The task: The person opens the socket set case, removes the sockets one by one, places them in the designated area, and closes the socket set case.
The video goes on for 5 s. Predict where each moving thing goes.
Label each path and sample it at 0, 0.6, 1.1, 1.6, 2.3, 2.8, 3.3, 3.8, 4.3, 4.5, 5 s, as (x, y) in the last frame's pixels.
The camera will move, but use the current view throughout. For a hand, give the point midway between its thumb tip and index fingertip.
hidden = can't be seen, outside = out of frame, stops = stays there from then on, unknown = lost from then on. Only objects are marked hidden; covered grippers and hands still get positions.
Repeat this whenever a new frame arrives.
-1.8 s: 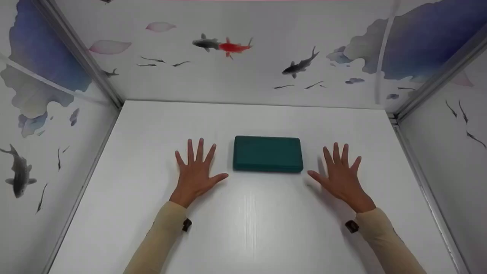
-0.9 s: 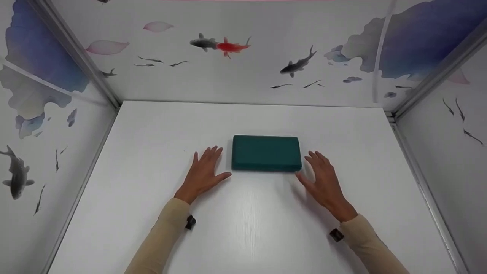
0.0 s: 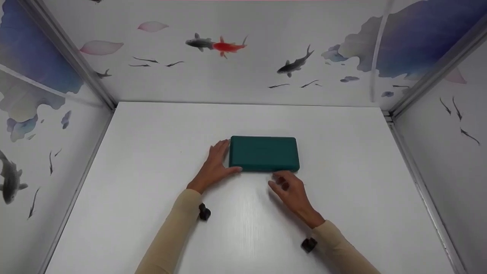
right hand: (274, 180) (270, 178) (269, 175) (266, 170) (268, 169) (268, 171) (269, 175) (270, 173) (297, 170) (307, 163) (306, 152)

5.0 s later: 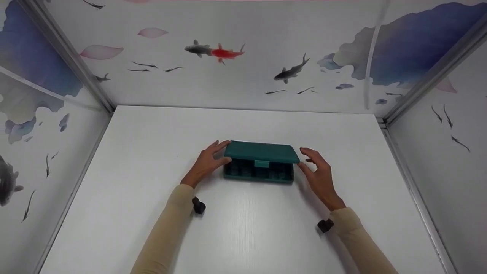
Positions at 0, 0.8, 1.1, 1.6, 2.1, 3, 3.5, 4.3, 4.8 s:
left hand: (235, 150) (236, 160) (237, 163) (237, 169) (237, 170) (238, 173) stops
right hand: (301, 157) (300, 155) (302, 151) (302, 143) (297, 142) (296, 147) (295, 143) (289, 140) (287, 141)

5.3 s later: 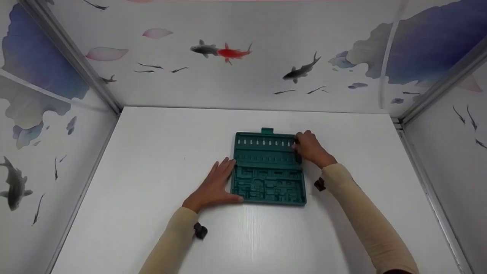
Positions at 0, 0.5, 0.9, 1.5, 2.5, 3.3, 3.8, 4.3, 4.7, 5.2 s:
small metal bit socket: (297, 142) (297, 142) (296, 143) (294, 143) (323, 148) (311, 155) (306, 154) hidden hidden hidden
right hand: (297, 144) (297, 143) (298, 144) (297, 144) (326, 146) (315, 156) (309, 155) (304, 149) (292, 148) (287, 144)

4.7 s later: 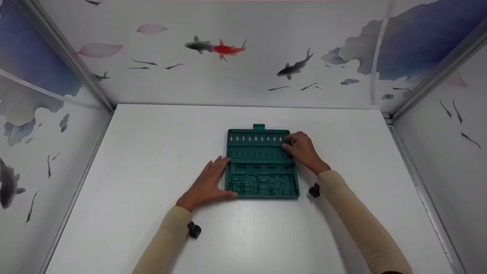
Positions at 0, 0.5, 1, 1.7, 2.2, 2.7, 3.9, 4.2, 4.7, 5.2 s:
small metal bit socket: (281, 139) (280, 139) (280, 138) (284, 133) (304, 131) (314, 148) (305, 149) stops
right hand: (286, 143) (282, 139) (283, 139) (287, 134) (305, 134) (316, 151) (310, 150) (315, 140) (288, 141) (279, 140)

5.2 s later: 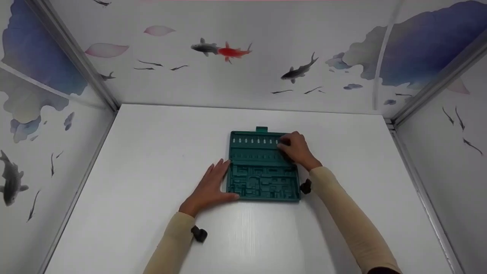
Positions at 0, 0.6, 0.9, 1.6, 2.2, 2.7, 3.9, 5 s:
small metal bit socket: (277, 142) (277, 140) (277, 141) (277, 141) (279, 136) (301, 132) (313, 152) (314, 153)
right hand: (282, 143) (280, 142) (279, 141) (281, 141) (283, 136) (304, 132) (317, 154) (283, 146)

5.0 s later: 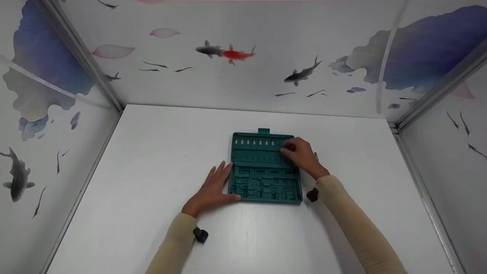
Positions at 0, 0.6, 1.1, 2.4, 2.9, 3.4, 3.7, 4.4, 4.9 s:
small metal bit socket: (272, 143) (272, 143) (274, 144) (295, 140) (319, 150) (324, 157) (322, 157) (322, 157) hidden
right hand: (286, 148) (276, 145) (276, 144) (299, 140) (321, 151) (326, 159) (325, 159) (325, 154) (300, 151)

